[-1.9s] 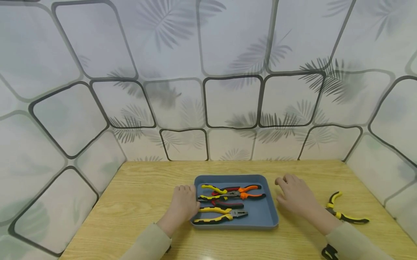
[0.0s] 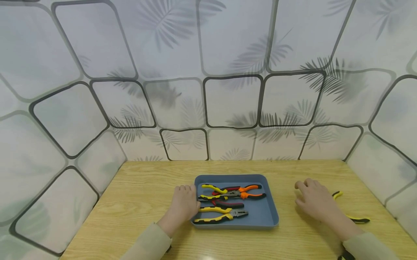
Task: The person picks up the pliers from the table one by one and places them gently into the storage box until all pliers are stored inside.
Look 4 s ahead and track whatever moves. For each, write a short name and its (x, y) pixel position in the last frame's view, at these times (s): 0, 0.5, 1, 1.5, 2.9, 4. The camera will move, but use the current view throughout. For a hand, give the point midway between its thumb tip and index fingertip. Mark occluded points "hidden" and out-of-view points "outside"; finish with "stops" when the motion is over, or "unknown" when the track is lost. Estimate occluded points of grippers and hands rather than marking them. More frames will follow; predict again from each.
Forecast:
right hand: (295, 193) (300, 192) (307, 192) (314, 193) (325, 197) (328, 206)

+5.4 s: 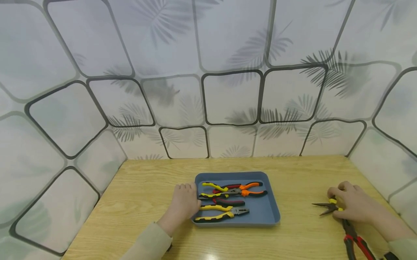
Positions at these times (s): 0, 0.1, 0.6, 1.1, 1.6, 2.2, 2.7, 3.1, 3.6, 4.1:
yellow and black needle-nose pliers: (336, 207) (336, 207) (335, 206) (333, 204) (333, 202) (334, 199) (333, 194) (331, 191) (326, 189) (318, 186)
right hand: (330, 205) (330, 205) (331, 205) (330, 204) (330, 203) (331, 201) (328, 195) (326, 192) (322, 190) (314, 187)

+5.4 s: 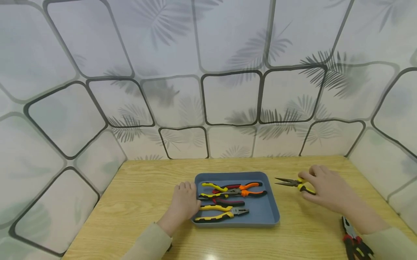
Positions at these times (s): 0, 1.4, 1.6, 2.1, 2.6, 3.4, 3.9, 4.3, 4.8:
yellow and black needle-nose pliers: (302, 185) (286, 188) (283, 188) (279, 191) (274, 192) (269, 192) (266, 193) (263, 194) (259, 195)
right hand: (299, 185) (284, 187) (282, 188) (277, 190) (274, 191) (268, 191) (265, 192) (263, 193) (258, 193)

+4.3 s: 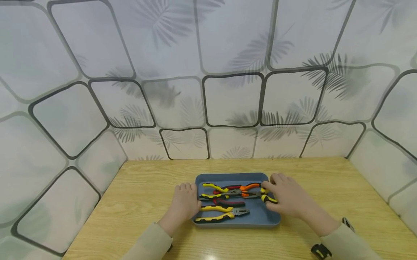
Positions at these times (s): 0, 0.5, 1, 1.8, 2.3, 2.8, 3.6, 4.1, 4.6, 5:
yellow and black needle-nose pliers: (264, 195) (260, 196) (254, 197) (247, 204) (243, 207) (241, 209) (242, 214) stops
right hand: (263, 194) (259, 194) (254, 195) (246, 201) (241, 205) (239, 208) (239, 204) (240, 203) (245, 199) (248, 198)

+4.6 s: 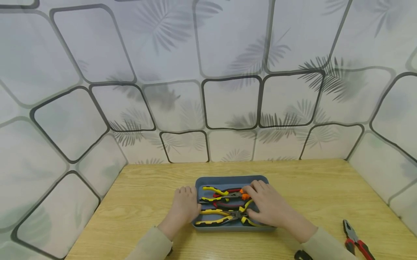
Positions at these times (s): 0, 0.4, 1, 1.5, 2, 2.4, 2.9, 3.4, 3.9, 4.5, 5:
right hand: (245, 200) (248, 199) (254, 199) (257, 198) (262, 197) (265, 196) (268, 196) (273, 197) (276, 198) (278, 201) (282, 202)

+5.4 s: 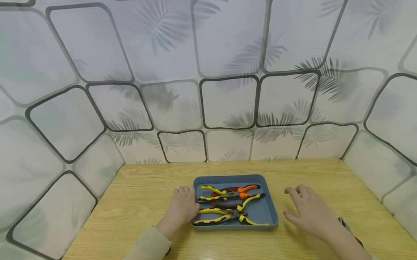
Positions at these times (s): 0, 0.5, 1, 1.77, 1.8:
right hand: (283, 203) (290, 205) (297, 206) (311, 207) (312, 208)

